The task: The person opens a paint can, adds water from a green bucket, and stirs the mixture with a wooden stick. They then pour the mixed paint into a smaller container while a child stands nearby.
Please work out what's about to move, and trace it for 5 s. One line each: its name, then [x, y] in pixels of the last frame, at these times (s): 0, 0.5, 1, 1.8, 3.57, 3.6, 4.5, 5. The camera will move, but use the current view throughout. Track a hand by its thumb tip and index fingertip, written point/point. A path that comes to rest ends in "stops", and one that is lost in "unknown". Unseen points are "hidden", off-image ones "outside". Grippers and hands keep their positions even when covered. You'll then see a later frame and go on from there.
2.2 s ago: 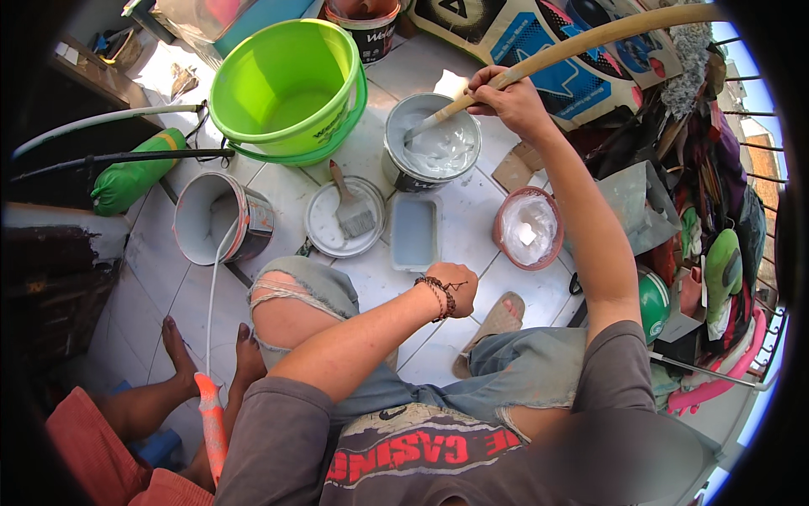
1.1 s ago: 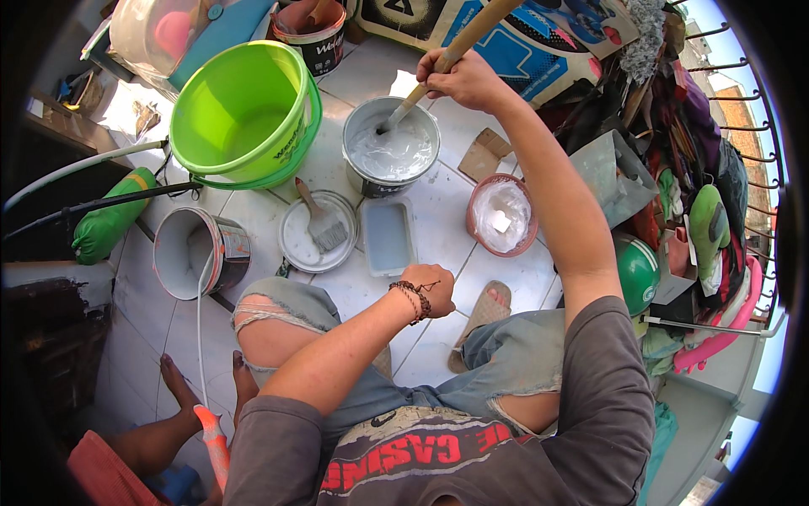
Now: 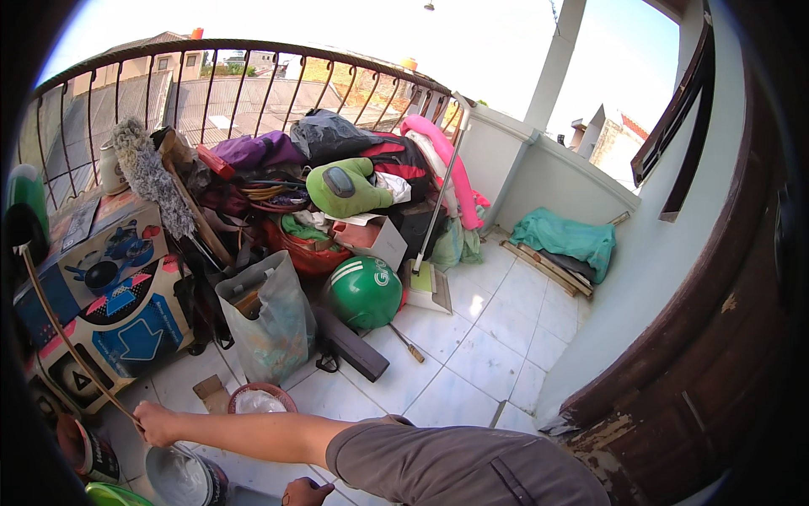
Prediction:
long wooden stirring stick: [78, 361] [67, 367] [107, 348] [126, 349] [114, 372] [112, 374] [105, 390] [104, 396]
right hand: [149, 436]/[149, 436] [142, 438]/[144, 439] [151, 432]/[152, 434] [149, 420]/[150, 421] [141, 429]/[139, 428] [141, 427]/[139, 426] [142, 441]/[142, 440] [143, 446]/[144, 444]

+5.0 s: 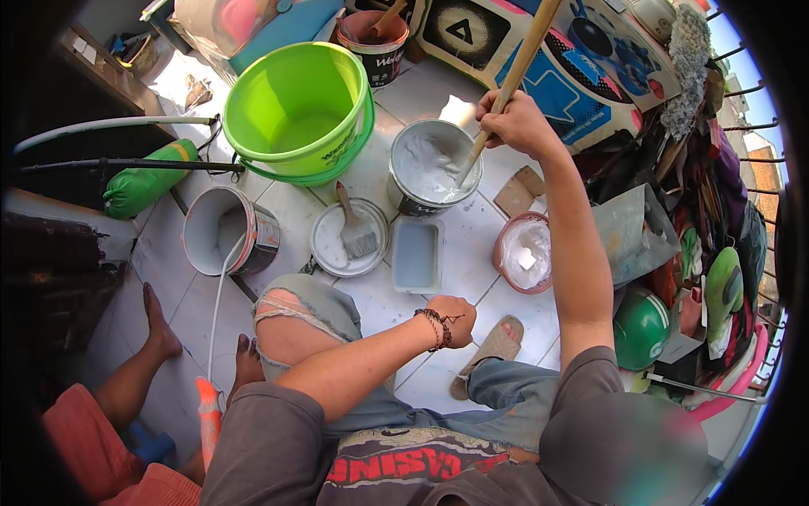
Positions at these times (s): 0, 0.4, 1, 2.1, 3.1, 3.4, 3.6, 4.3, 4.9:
long wooden stirring stick: [520, 66] [522, 68] [513, 73] [558, 89] [493, 69] [516, 69] [513, 71] [515, 74] [598, 120]
right hand: [480, 120]/[479, 121] [482, 118]/[480, 115] [463, 113]/[463, 116] [499, 127]/[500, 126] [458, 118]/[456, 118] [476, 116]/[475, 117] [459, 116]/[456, 114] [478, 125]/[479, 124] [636, 110]/[638, 112]

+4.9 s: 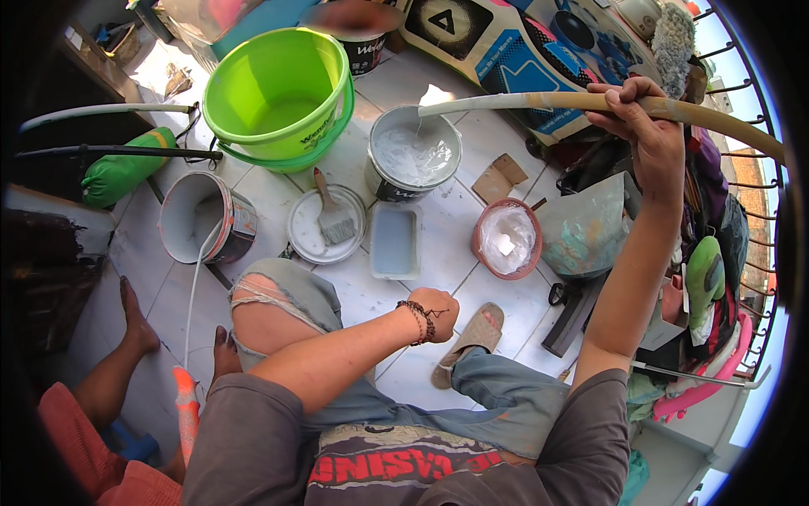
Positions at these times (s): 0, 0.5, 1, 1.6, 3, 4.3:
long wooden stirring stick: [582, 101] [600, 102] [599, 100] [589, 175] [540, 246] [540, 274]
left hand: [450, 334]/[438, 319] [447, 331]/[438, 321] [442, 327]/[436, 320] [453, 334]/[447, 327] [469, 352]/[461, 345] [494, 371]/[481, 363]
right hand: [619, 93]/[621, 94] [666, 107]/[666, 110] [667, 106]/[667, 108] [610, 177]/[612, 174] [561, 257]/[566, 257] [544, 299]/[553, 300]

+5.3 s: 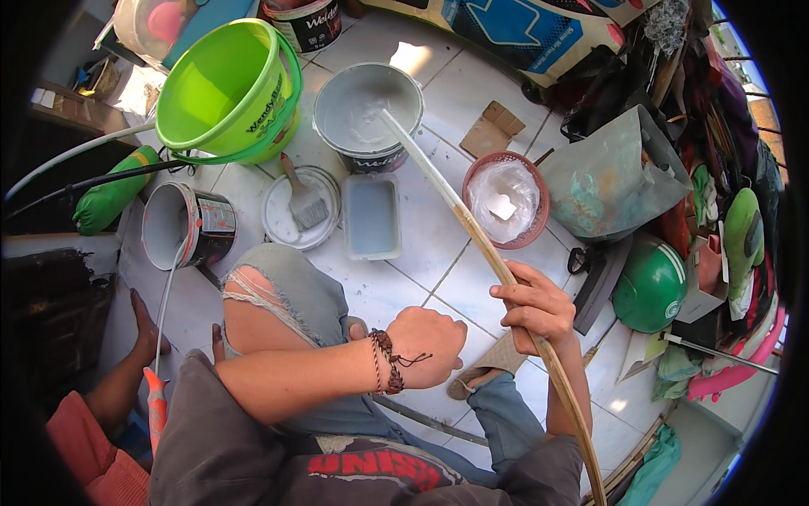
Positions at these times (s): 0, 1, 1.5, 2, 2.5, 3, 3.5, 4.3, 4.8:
long wooden stirring stick: [503, 272] [572, 91] outside outside stops
black-labelled paint can of pale grey paint: [368, 116] [368, 116] [368, 116] [368, 116] [370, 121] [370, 117] [375, 112] [302, 142] [254, 206]
left hand: [459, 364]/[441, 342] [484, 360]/[482, 343] [479, 348]/[484, 326] [406, 232]/[383, 223] [299, 105]/[315, 122] [302, 124]/[315, 119] [309, 135]/[333, 118] [244, 253]/[257, 186] [253, 323]/[253, 263]
right hand: [511, 315]/[515, 316] [634, 152]/[640, 147] outside outside [420, 50]/[398, 76] [444, 82]/[428, 81] [424, 75]/[394, 83] [348, 5]/[301, 48] [247, 30]/[226, 86]

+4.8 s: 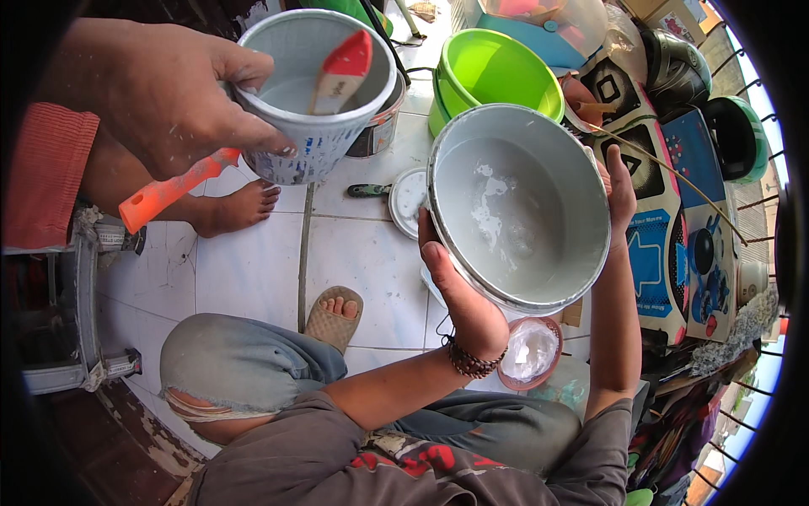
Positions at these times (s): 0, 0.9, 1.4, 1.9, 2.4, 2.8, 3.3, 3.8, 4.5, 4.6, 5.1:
black-labelled paint can of pale grey paint: [518, 207] [531, 184] [484, 207] [491, 211] [501, 221] [492, 230] [495, 236] [474, 242] [420, 231] [415, 223] [409, 217]
left hand: [422, 247]/[433, 209] [441, 251]/[457, 214] [416, 270]/[439, 240] [418, 286]/[443, 251] [422, 294]/[448, 259] [418, 296]/[442, 261] [426, 294]/[448, 261] [413, 302]/[434, 269] [371, 289]/[389, 257] [365, 281]/[385, 251] [358, 275]/[383, 248]
right hand: [615, 148]/[567, 136] [622, 114]/[577, 100] [558, 123]/[522, 125] [569, 118]/[524, 121] [579, 126]/[539, 132] [573, 149]/[535, 148] [572, 162]/[536, 162] [542, 160]/[501, 162] [453, 150]/[426, 162] [442, 145]/[418, 157] unknown

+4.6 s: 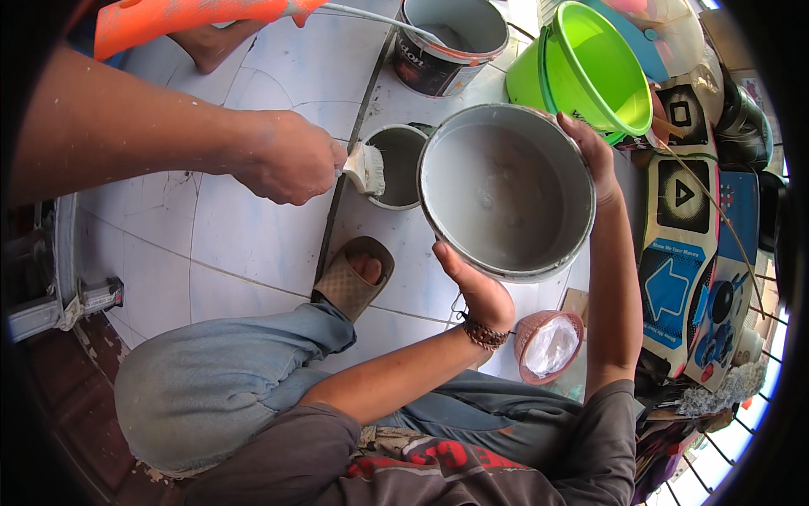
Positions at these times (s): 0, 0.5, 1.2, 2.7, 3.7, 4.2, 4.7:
black-labelled paint can of pale grey paint: [507, 191] [498, 182] [495, 179] [504, 186] stops
left hand: [433, 249]/[451, 213] [423, 239]/[446, 207] [426, 236]/[451, 208] [435, 247]/[462, 220] [437, 249]/[456, 230] [442, 247]/[453, 219] [451, 247]/[456, 225]

